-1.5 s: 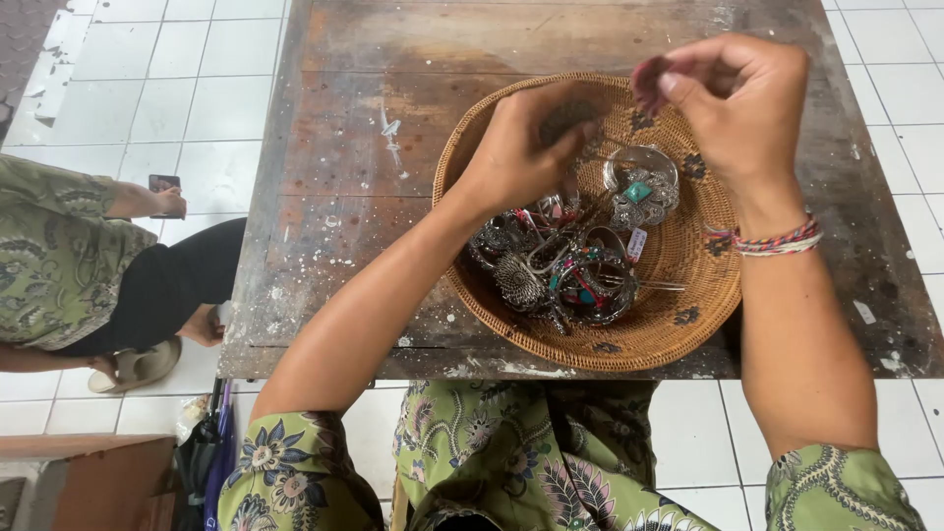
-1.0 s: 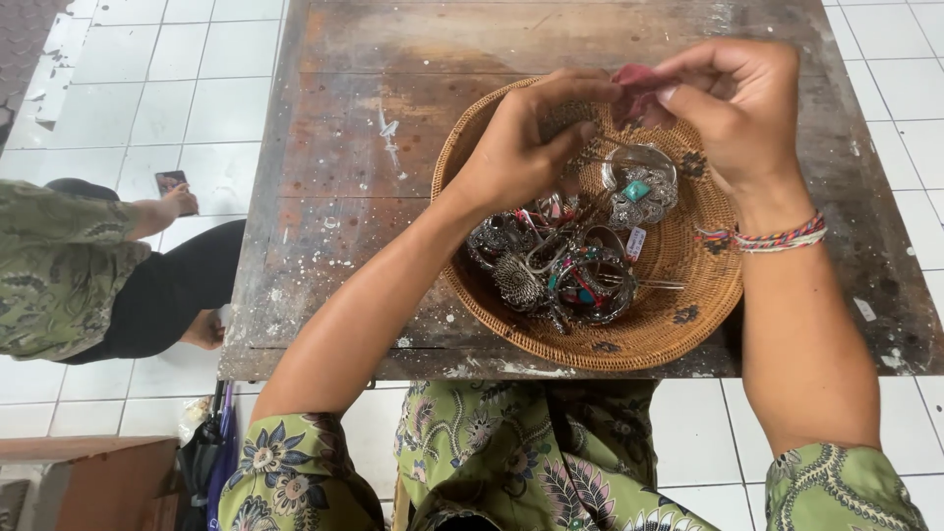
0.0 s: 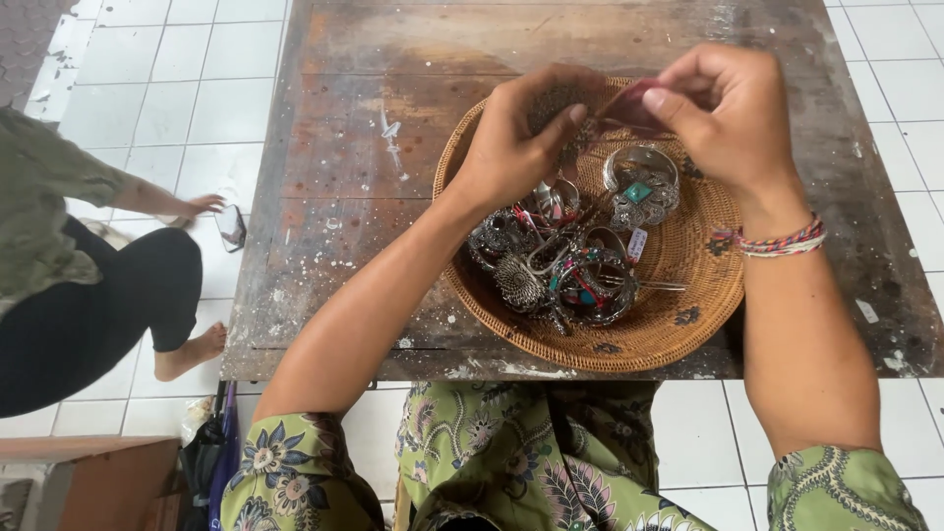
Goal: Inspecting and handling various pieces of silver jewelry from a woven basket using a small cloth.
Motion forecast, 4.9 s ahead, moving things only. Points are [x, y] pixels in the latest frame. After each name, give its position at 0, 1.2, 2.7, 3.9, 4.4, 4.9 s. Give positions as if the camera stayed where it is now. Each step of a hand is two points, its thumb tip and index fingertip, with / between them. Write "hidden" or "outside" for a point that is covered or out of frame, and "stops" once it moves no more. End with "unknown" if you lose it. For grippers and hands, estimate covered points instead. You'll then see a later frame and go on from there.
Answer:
small maroon cloth: [634, 108] [602, 152] [617, 135] [611, 142] [600, 158] [607, 150]
ornate silver hairpin: [555, 112] hidden [557, 102] [568, 110] [570, 114] [573, 117]
left hand: [580, 114]/[600, 89] [592, 129]/[606, 108] [557, 103]/[572, 76] [567, 104]/[584, 89] [589, 127]/[612, 104] [573, 113]/[595, 95]
right hand: [647, 94]/[654, 95] [593, 139]/[598, 155] [624, 131]/[627, 128] [617, 135]/[620, 133] [597, 145]/[594, 148] [611, 140]/[614, 143]

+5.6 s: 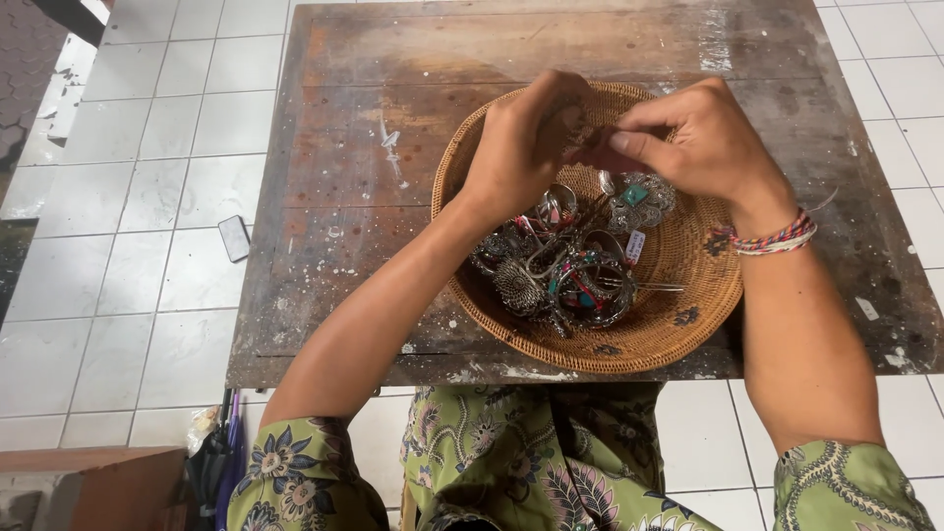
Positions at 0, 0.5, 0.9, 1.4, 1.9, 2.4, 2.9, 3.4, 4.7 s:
small maroon cloth: [602, 150] [595, 160] [595, 160] [620, 138] [723, 46] [601, 107] [612, 117] [623, 128] hidden
ornate silver hairpin: [571, 124] [570, 121] [569, 119] [568, 116] [529, 95] [546, 114] hidden hidden hidden
left hand: [565, 115]/[585, 95] [580, 136]/[597, 113] [587, 150]/[601, 113] [566, 113]/[583, 95] [527, 80]/[536, 64] [524, 68]/[566, 83] [576, 97]/[586, 132] [580, 95]/[594, 111] [588, 106]/[613, 125]
right hand: [607, 137]/[614, 147] [594, 148]/[592, 161] [595, 175]/[589, 167] [627, 138]/[624, 126] [718, 49]/[725, 48] [637, 99]/[625, 98] [571, 150]/[568, 172] [620, 113]/[600, 117] [574, 133]/[587, 142]

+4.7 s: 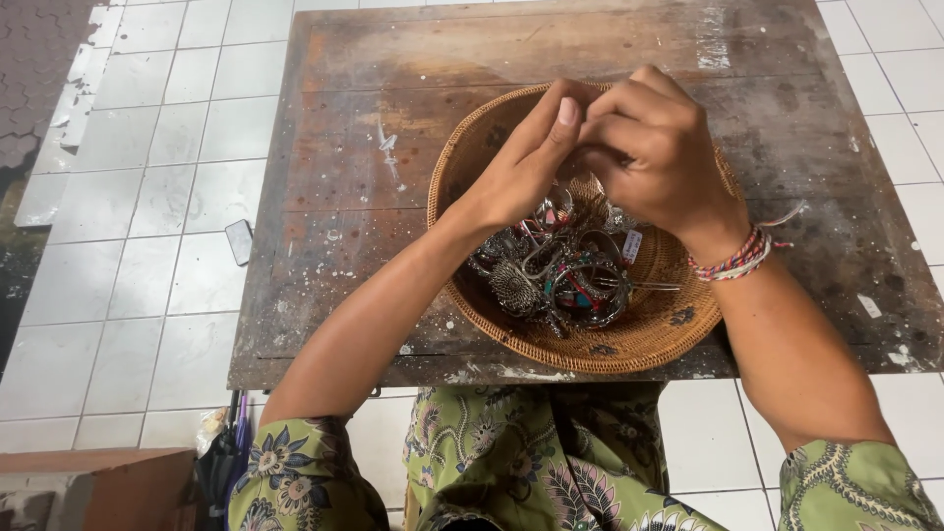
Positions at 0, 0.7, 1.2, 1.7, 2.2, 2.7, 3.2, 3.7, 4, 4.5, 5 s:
small maroon cloth: hidden hidden [587, 125] [587, 106] [606, 88] [578, 116] [622, 52] [627, 57] [633, 66] [631, 60] [624, 69]
ornate silver hairpin: hidden [563, 134] [550, 116] [541, 111] [556, 114] [564, 112] [584, 83] [592, 87] [598, 84] [597, 83] [590, 88]
left hand: [576, 108]/[604, 126] [538, 92]/[599, 109] [563, 113]/[575, 81] [570, 107]/[570, 101] [540, 78]/[574, 115] [555, 75]/[553, 129] [583, 87]/[580, 125] [611, 114]/[612, 104] [596, 120]/[596, 125] [588, 119]/[575, 135] [574, 118]/[576, 122]
right hand: [566, 135]/[580, 144] [561, 166]/[559, 184] [603, 137]/[586, 127] [590, 111]/[598, 109] [615, 82]/[616, 87] [598, 127]/[582, 126] [624, 65]/[624, 59] [620, 54]/[629, 65] [623, 76]/[640, 68] [624, 67]/[638, 63] [612, 80]/[631, 75]

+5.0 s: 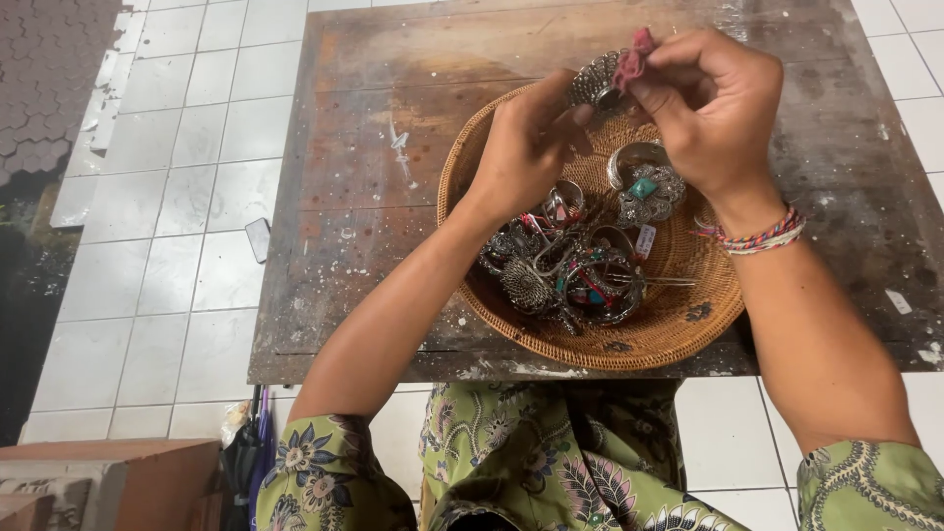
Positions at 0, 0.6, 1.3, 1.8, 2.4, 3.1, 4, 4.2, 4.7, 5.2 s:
small maroon cloth: [634, 62] [633, 63] [640, 60] [669, 28] [633, 68] [711, 75] [748, 83] [723, 61] [669, 61] [619, 86]
ornate silver hairpin: [600, 83] [599, 85] [601, 85] [606, 83] [605, 104] [670, 108] [700, 102] [669, 102] [613, 103] [595, 113]
left hand: [584, 113]/[586, 117] [585, 114]/[582, 122] [586, 114]/[574, 126] [584, 115]/[587, 113] [588, 124]/[585, 128] [655, 133]/[652, 124] [681, 129]/[682, 117] [639, 128]/[650, 108] [582, 130]/[586, 130] [590, 134]/[587, 131]
right hand: [622, 73]/[642, 68] [625, 76]/[646, 69] [632, 63]/[646, 67] [669, 42]/[655, 55] [624, 69]/[640, 75] [680, 78]/[705, 77] [709, 96]/[742, 89] [706, 48]/[728, 49] [649, 45]/[656, 53] [592, 110]/[619, 97]

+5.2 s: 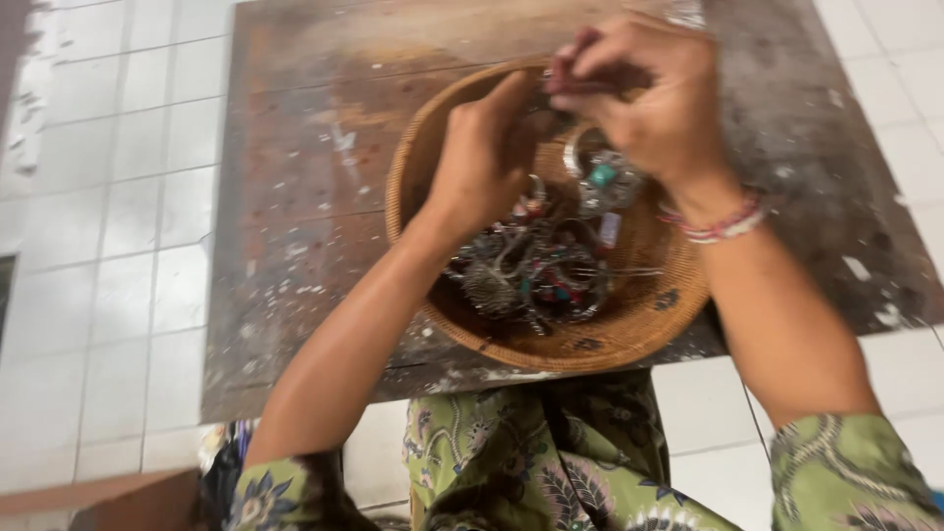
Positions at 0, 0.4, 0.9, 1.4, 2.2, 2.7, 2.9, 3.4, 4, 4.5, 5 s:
small maroon cloth: [568, 66] [587, 37] [587, 38] [631, 0] [600, 46] [687, 4] [652, 0] [652, 31] [623, 64] [633, 61] [640, 87]
ornate silver hairpin: [546, 97] [607, 69] [598, 74] [569, 80] [527, 91] [613, 22] [623, 1] [651, 27] [575, 56] [591, 59] [614, 76]
left hand: [543, 120]/[539, 118] [544, 114]/[548, 111] [549, 107]/[546, 107] [544, 107]/[543, 97] [537, 107]/[529, 117] [536, 80]/[523, 44] [535, 99]/[538, 76] [534, 116]/[541, 88] [551, 135]/[553, 74] [515, 114]/[536, 70] [533, 132]/[552, 70]
right hand: [542, 95]/[569, 79] [574, 47]/[591, 45] [562, 49]/[587, 41] outside [587, 17]/[607, 35] outside outside [660, 36]/outside [627, 49]/[612, 42] [628, 48]/[629, 31] [639, 76]/[615, 38]

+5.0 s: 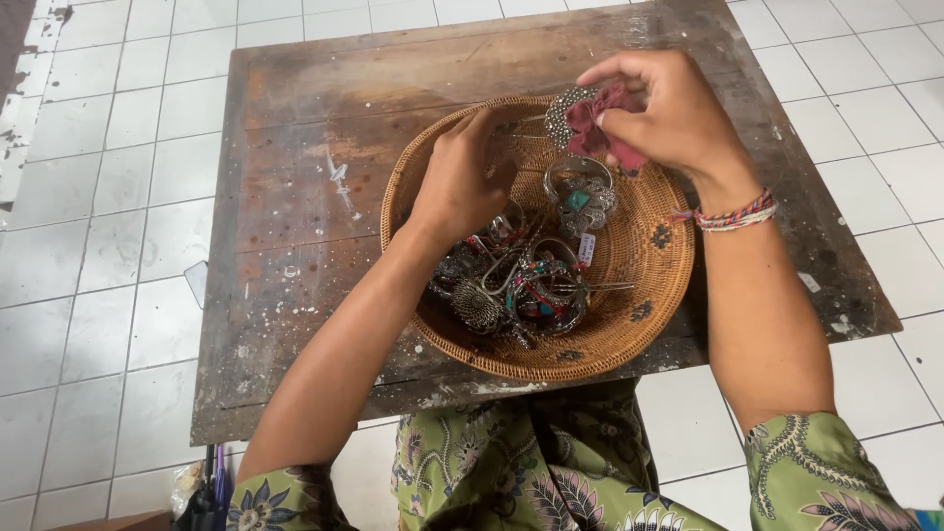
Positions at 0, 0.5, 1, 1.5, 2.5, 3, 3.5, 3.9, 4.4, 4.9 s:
small maroon cloth: [605, 127] [610, 134] [611, 147] [595, 127] [562, 160] [525, 170] [541, 140] [555, 114] [571, 119] [572, 145]
ornate silver hairpin: [571, 117] [584, 123] [578, 142] [578, 173] stops
ornate silver hairpin: [476, 307] [476, 307] [476, 307] [476, 307] [539, 225] [568, 159] [573, 148] [578, 139] [537, 99] [546, 124]
left hand: [512, 165]/[527, 112] [525, 185]/[534, 126] [566, 203]/[569, 184] [546, 217]/[554, 211] [470, 114]/[459, 95] [459, 103]/[449, 93] [548, 161]/[548, 142] [513, 152]/[523, 146] [490, 149]/[512, 125] [542, 161]/[526, 159]
right hand: [603, 117]/[581, 86] [607, 129]/[586, 101] [607, 142]/[592, 121] [598, 111]/[584, 104] [562, 139]/[538, 144] [538, 166]/[529, 155] [538, 143]/[537, 135] [570, 80]/[558, 99] [576, 101]/[570, 109] [570, 137]/[568, 125]

